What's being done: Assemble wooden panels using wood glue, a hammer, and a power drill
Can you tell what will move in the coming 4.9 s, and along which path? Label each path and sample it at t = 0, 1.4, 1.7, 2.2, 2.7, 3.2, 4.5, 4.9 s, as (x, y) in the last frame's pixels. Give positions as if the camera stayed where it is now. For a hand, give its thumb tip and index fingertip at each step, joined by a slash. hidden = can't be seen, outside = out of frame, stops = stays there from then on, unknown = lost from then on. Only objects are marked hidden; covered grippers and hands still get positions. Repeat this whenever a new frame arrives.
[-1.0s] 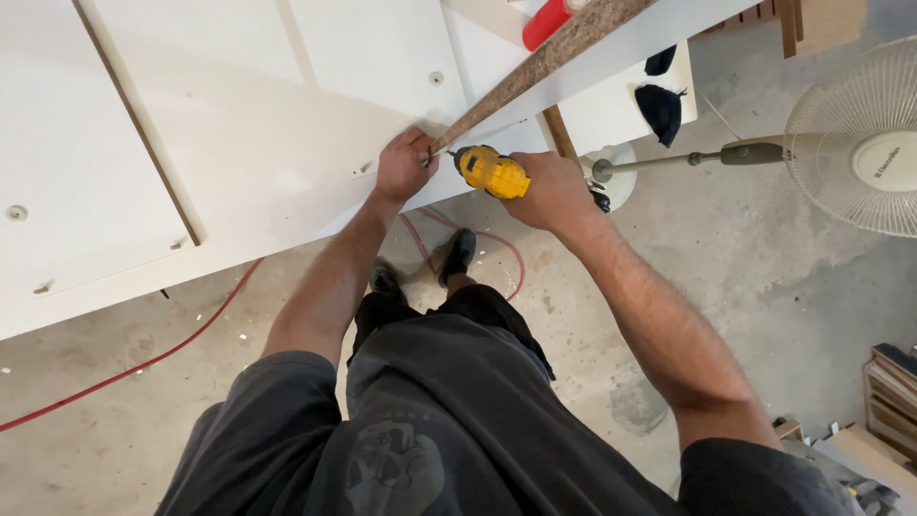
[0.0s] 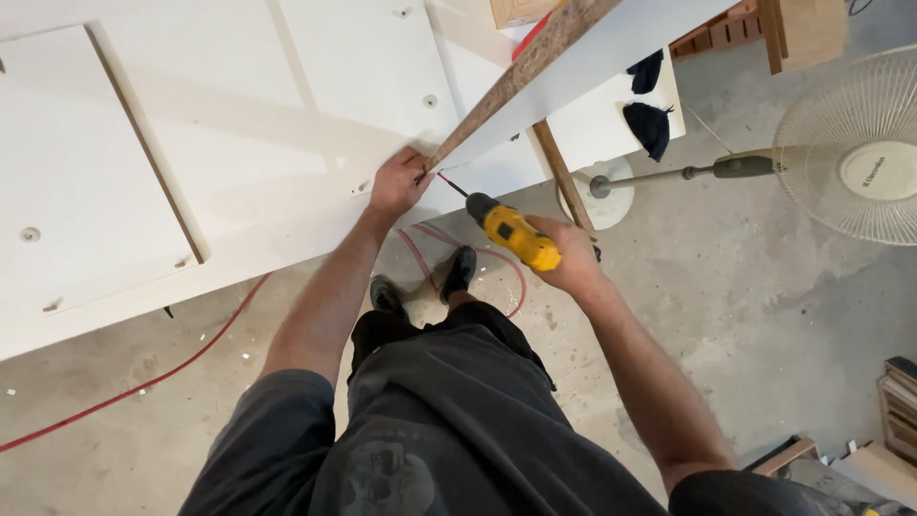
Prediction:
yellow and black cordless drill: (516, 234) (482, 328) (485, 323) (495, 301) (503, 291) (503, 195) (488, 179) (491, 176)
left hand: (435, 171)/(430, 163) (431, 341)/(438, 327) (436, 340)/(436, 325) (457, 323)/(443, 294) (432, 289)/(438, 251) (431, 188)/(427, 160) stops
right hand: (524, 246)/(521, 226) (475, 313)/(466, 285) (478, 315)/(468, 280) (484, 301)/(481, 270) (495, 301)/(500, 271) (502, 213)/(523, 201) (500, 195)/(511, 183) (501, 197)/(511, 182)

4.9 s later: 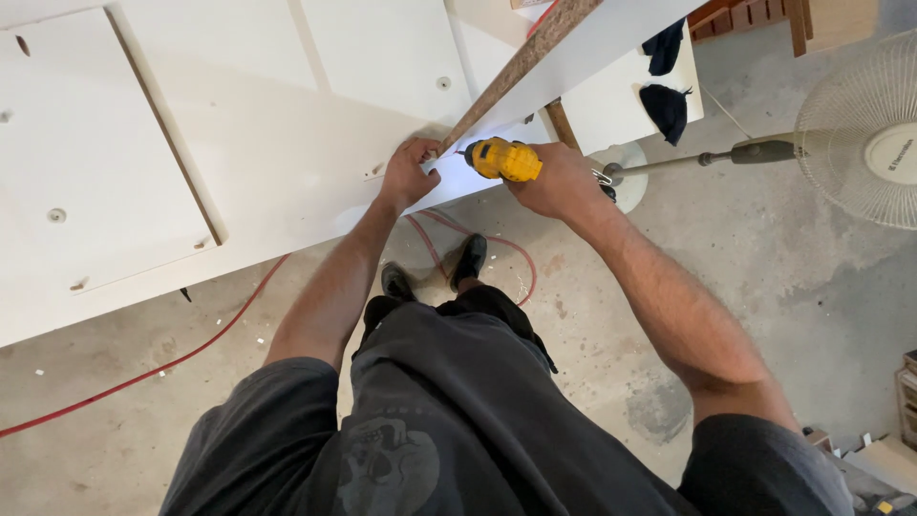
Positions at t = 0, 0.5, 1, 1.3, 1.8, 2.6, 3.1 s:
yellow and black cordless drill: (500, 159) (507, 189) (704, 163) (674, 51) (679, 36) (679, 36) hidden
left hand: (436, 172)/(438, 147) (435, 172)/(438, 147) (431, 181)/(424, 154) (460, 224)/(448, 219) (506, 221)/(498, 217) (538, 239)/(495, 188) (148, 240)/(148, 257)
right hand: (510, 182)/(520, 167) (518, 216)/(518, 188) (643, 170)/(657, 158) (621, 66)/(633, 52) (659, 78)/(669, 53) (517, 190)/(512, 237) (267, 198)/(256, 204)

